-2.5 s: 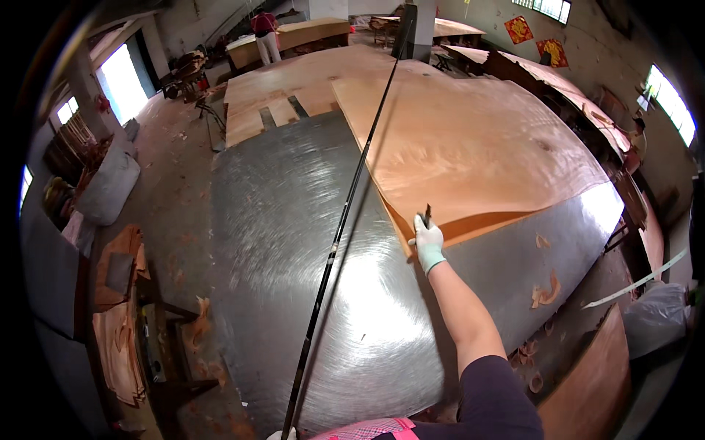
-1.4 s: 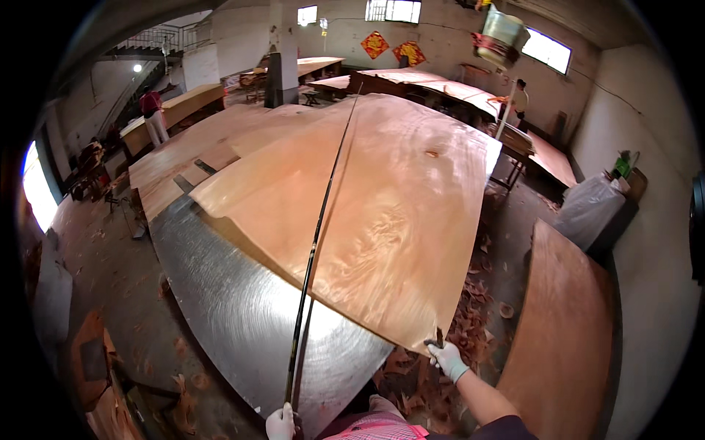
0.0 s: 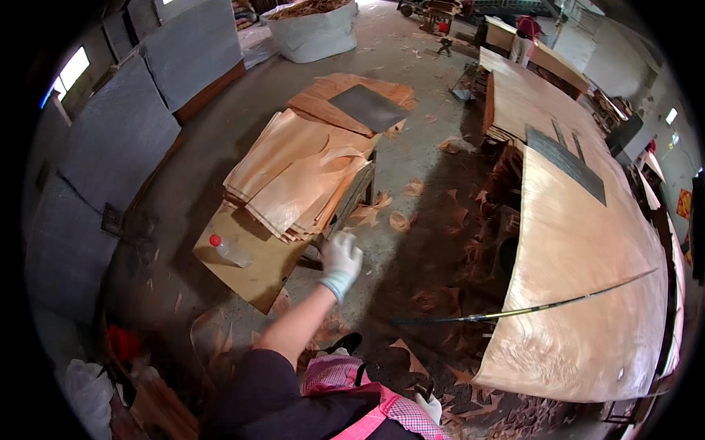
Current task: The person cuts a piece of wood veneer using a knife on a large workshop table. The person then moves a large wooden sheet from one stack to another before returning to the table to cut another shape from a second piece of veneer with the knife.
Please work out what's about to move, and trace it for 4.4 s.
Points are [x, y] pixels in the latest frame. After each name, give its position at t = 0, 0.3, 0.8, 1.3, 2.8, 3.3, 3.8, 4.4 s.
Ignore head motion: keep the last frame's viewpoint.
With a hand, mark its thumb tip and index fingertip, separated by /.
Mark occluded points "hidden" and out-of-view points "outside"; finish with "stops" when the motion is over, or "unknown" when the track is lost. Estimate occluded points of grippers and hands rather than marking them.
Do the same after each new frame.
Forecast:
black utility knife: [428, 392] [421, 374] [422, 376] outside [601, 408] [619, 370] [616, 376] [609, 380]
small veneer piece with curved cutouts: [303, 181] [314, 175] [333, 147] [594, 261] [637, 345] [624, 350] [627, 359] [625, 357]
left hand: [357, 250]/[350, 237] [303, 213]/[292, 200] [334, 133]/[343, 136] [614, 228]/[617, 226] [620, 360]/[618, 361] [611, 386]/[609, 384] [610, 378]/[610, 373] [603, 379]/[602, 369]
right hand: [418, 395]/[416, 393] [409, 376]/[409, 373] [414, 378]/[412, 373] [464, 439]/[464, 434] [601, 409]/[600, 405] [616, 370]/[614, 373] [613, 378]/[611, 381] [609, 386]/[608, 376]

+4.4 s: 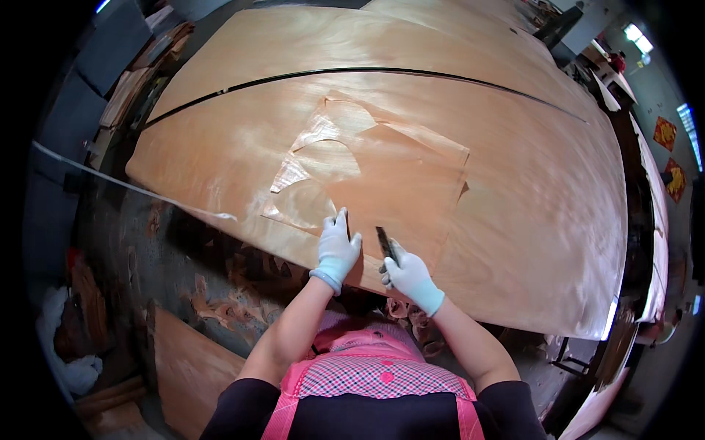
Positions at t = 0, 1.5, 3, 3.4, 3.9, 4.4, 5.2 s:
black utility knife: [387, 246] [403, 208] [396, 231] [390, 233] [395, 229] [391, 227] [319, 157]
small veneer piece with curved cutouts: [380, 181] [384, 173] [401, 133] stops
left hand: [356, 234]/[342, 211] [368, 237]/[350, 206] [367, 239]/[321, 208] [330, 290]/[300, 263] [330, 253]/[332, 251] [333, 245]/[325, 235] [293, 306]/[282, 287]
right hand: [388, 261]/[390, 239] [421, 208]/[396, 206] [408, 225]/[401, 214] [398, 235]/[385, 222] [399, 234]/[389, 221] [396, 233]/[388, 221] [290, 176]/[287, 144]

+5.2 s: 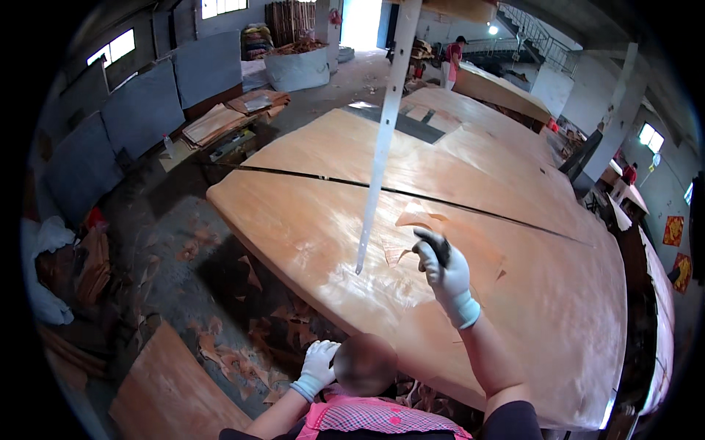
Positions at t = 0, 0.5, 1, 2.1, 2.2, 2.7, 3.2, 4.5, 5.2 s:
black utility knife: [437, 246] [414, 293] [403, 368] [438, 328] [439, 328] [440, 328] [459, 346] [449, 361] [442, 369]
long white perforated tape strip: [383, 143] [429, 151] [342, 159] [267, 227] stops
left hand: [343, 362]/[339, 345] [331, 336]/[328, 328] [379, 294]/[381, 288] [409, 318]/[410, 323] [409, 317]/[410, 323] [392, 332]/[387, 339] [438, 321]/[438, 325] [423, 345]/[422, 353] [423, 332]/[413, 340]
right hand: [419, 252]/[418, 234] [393, 292]/[394, 291] [396, 366]/[392, 358] [425, 335]/[421, 318] [426, 330]/[420, 313] [423, 334]/[408, 320] [454, 344]/[448, 326] [439, 360]/[433, 338] [437, 370]/[425, 351]

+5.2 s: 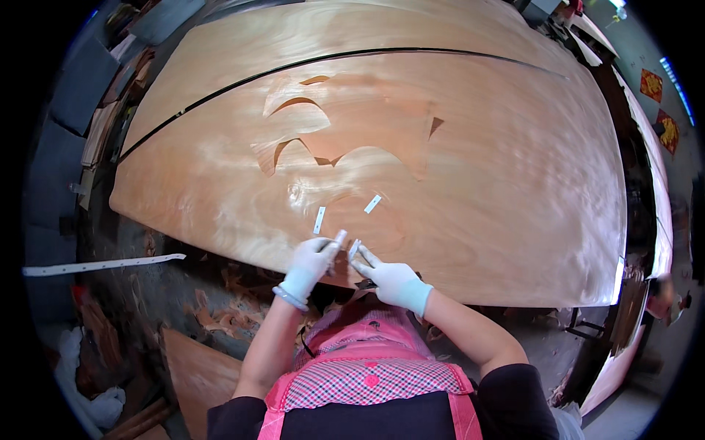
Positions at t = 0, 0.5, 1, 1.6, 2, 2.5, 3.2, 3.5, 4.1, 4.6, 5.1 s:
large wood veneer sheet: [369, 93] [369, 93] [369, 93] [369, 93] [369, 93] [369, 93] [369, 93] [369, 93] [369, 93] [177, 41] [170, 40]
long thin black rod: [297, 64] [297, 64] [297, 64] [297, 64] [297, 64] [297, 64] [297, 64] [297, 64] [297, 64] [183, 57] [189, 47]
black utility knife: [386, 280] [430, 259] [422, 116] [267, 266] [187, 321] [129, 236] [121, 188] [111, 192] [123, 145] [171, 63] [190, 36]
small veneer piece with curved cutouts: [355, 119] [355, 119] [353, 116] [280, 152] [182, 224] [130, 247] [118, 162] [109, 142] [117, 135] [117, 135] hidden
short white tape piece: [338, 239] [399, 233] [395, 241] [395, 241] [395, 241] hidden hidden hidden hidden hidden hidden
left hand: [339, 244]/[335, 255] [396, 239]/[390, 253] [314, 296]/[315, 312] [231, 281]/[242, 269] [164, 290]/[166, 285] [107, 292]/[107, 289] [76, 182]/[77, 178] [76, 158]/[77, 155] [114, 156]/[124, 149] [131, 122]/[133, 125] [138, 110]/[140, 113]
right hand: [379, 284]/[356, 263] [422, 265]/[400, 234] [419, 117]/[423, 99] [268, 270]/[247, 249] [192, 332]/[175, 310] [125, 238]/[127, 236] [118, 187]/[122, 183] [107, 192]/[115, 186] [121, 140]/[129, 135] [169, 63]/[179, 51] [189, 33]/[196, 31]

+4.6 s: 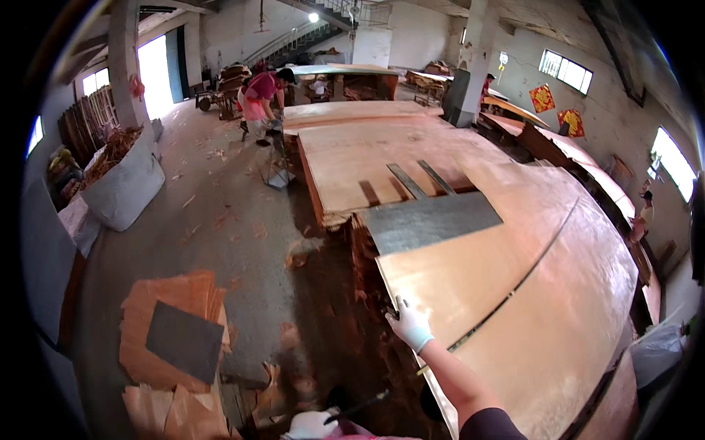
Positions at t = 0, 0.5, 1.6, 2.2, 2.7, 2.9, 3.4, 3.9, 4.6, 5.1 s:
large wood veneer sheet: [523, 286] [547, 301] [560, 352] [571, 372] outside outside outside hidden hidden hidden
long thin black rod: [501, 305] [517, 292] hidden hidden hidden hidden hidden hidden hidden hidden
black utility knife: [394, 315] [470, 274] outside outside hidden hidden hidden hidden hidden hidden
left hand: [338, 423]/[329, 424] [351, 403]/[344, 404] [411, 423]/[406, 429] outside outside outside outside outside outside outside
right hand: [389, 315]/[401, 294] [459, 269]/[462, 265] outside/[424, 438] outside unknown

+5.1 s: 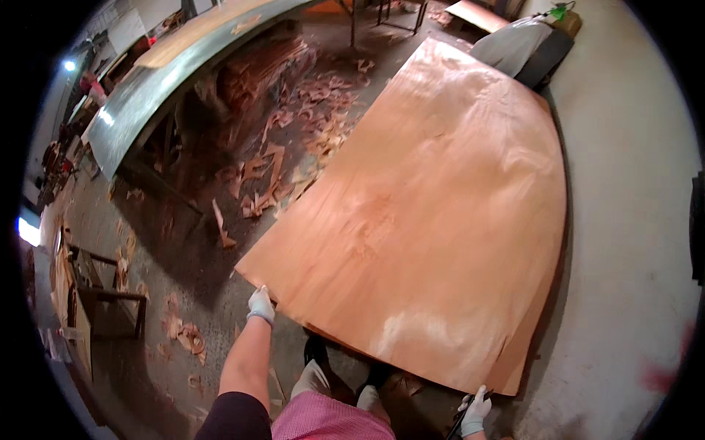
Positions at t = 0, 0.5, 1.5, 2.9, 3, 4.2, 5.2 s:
large wood veneer sheet: [430, 198] [400, 232] [397, 247] [456, 216] [451, 192] stops
long thin black rod: [457, 423] [450, 415] [443, 414] [546, 306] [540, 266] [468, 157] [410, 100]
left hand: [263, 285]/[266, 282] [286, 307]/[290, 308] [278, 314]/[281, 317] [341, 337]/[335, 329] [329, 352]/[322, 345] [136, 304]/[140, 304] [167, 208]/[173, 211]
right hand: [484, 384]/[475, 390] [473, 381]/[466, 387] [464, 385]/[460, 387] [490, 428]/[487, 433] [479, 410]/[476, 414] [412, 286]/[405, 299] [328, 224]/[316, 239]

